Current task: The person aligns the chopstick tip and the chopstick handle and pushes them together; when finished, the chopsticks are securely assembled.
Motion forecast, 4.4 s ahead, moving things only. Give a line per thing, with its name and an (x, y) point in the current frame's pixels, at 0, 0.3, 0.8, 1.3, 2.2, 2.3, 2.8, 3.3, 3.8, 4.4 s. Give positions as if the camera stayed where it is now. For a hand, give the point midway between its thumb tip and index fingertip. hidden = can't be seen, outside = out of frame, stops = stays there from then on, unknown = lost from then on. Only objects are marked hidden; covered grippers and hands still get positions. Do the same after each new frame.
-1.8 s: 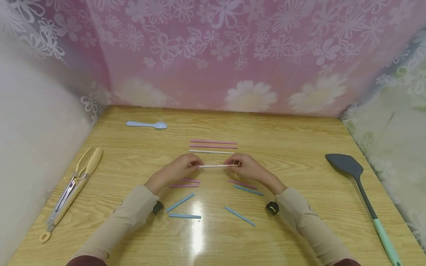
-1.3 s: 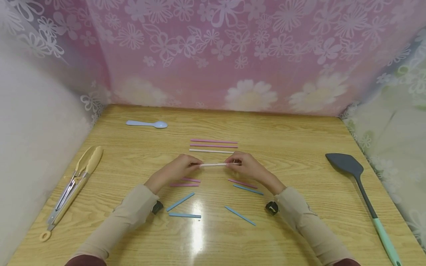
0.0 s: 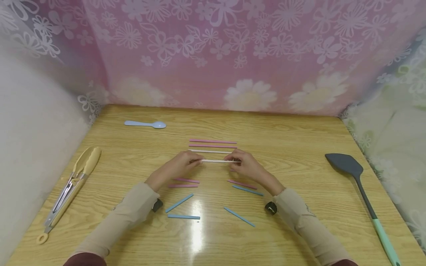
left hand: (207, 161) (204, 159) (199, 158) (196, 156) (196, 157) (196, 157) (191, 161) (189, 178) (189, 180) (196, 176)
right hand: (231, 163) (232, 162) (233, 161) (233, 159) (232, 159) (232, 159) (237, 162) (245, 172) (249, 174) (243, 175)

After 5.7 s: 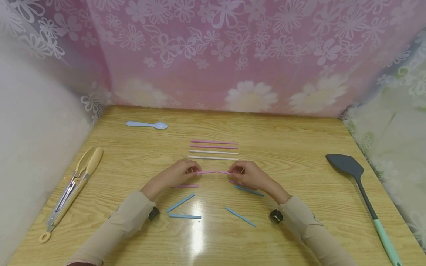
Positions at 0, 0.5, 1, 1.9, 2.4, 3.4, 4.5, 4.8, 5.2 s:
pink chopstick handle: (203, 172) (205, 171) (206, 168) (204, 166) (201, 163) stops
pink chopstick tip: (226, 173) (228, 171) (228, 168) stops
left hand: (205, 173) (207, 171) (208, 168) (205, 166) (198, 164) (198, 163) (197, 163) (197, 165) (196, 175)
right hand: (234, 175) (232, 173) (232, 170) (232, 167) (235, 166) (234, 165) (236, 165) (240, 170) (242, 179)

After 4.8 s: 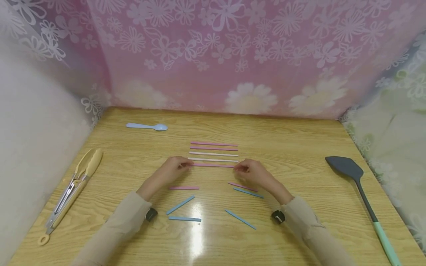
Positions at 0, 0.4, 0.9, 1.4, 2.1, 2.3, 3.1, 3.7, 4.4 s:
pink chopstick handle: (184, 188) (184, 188) (184, 188) (188, 188) (196, 179) (199, 179) (203, 180) stops
pink chopstick tip: (242, 187) (242, 187) (238, 186) (240, 185) (233, 184) (231, 185) (227, 183) stops
left hand: (197, 166) (196, 177) (194, 187) (193, 189) (201, 180) (204, 180) (207, 181) stops
right hand: (240, 172) (242, 181) (245, 185) (247, 186) (239, 184) (235, 185) (233, 185) (233, 184) (230, 182)

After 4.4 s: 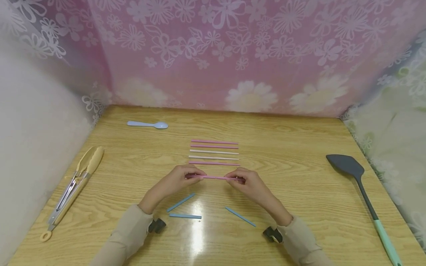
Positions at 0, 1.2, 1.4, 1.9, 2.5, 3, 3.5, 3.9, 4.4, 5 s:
pink chopstick handle: (206, 177) (206, 169) (202, 167) stops
pink chopstick tip: (228, 179) (227, 171) stops
left hand: (209, 178) (209, 169) (202, 167) (200, 168) (199, 170) (198, 169) (197, 169) (196, 176) (193, 196) (193, 199)
right hand: (230, 180) (235, 170) (237, 170) (237, 172) (236, 172) (238, 171) (238, 171) (244, 177) (250, 187) (253, 192)

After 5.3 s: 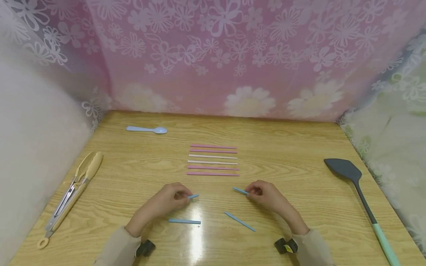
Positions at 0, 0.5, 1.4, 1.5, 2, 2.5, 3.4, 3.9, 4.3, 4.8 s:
blue chopstick handle: (190, 198) (198, 195) (201, 196) (201, 196) (202, 194) (204, 193) (202, 188) (200, 182) stops
blue chopstick tip: (245, 193) (232, 196) (228, 196) (228, 197) (229, 195) (229, 194) (227, 188) (226, 182) stops
left hand: (195, 198) (206, 195) (209, 197) (209, 197) (210, 195) (211, 196) (209, 188) (199, 182) stops
right hand: (250, 194) (239, 197) (234, 198) (234, 198) (234, 198) (233, 197) (237, 189) (237, 184) stops

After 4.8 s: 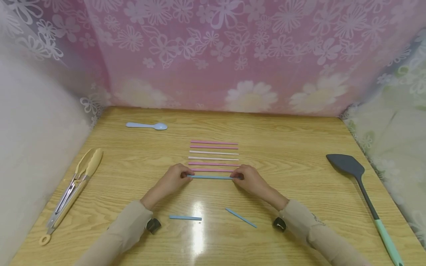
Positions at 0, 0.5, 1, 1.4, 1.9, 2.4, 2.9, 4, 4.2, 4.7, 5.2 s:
blue chopstick handle: (186, 218) (186, 218) (186, 218) (188, 218) (195, 209) (200, 205) (202, 204) (205, 197) (203, 192) (201, 186) (200, 184)
blue chopstick tip: (241, 217) (241, 217) (241, 217) (236, 216) (233, 208) (226, 210) (230, 207) (232, 200) (232, 193) (228, 188) (227, 186)
left hand: (198, 177) (193, 182) (200, 208) (198, 218) (206, 210) (211, 206) (212, 205) (216, 198) (212, 192) (201, 187) (197, 184)
right hand: (237, 179) (238, 188) (238, 210) (240, 216) (235, 209) (230, 211) (230, 208) (230, 201) (237, 195) (240, 189) (237, 187)

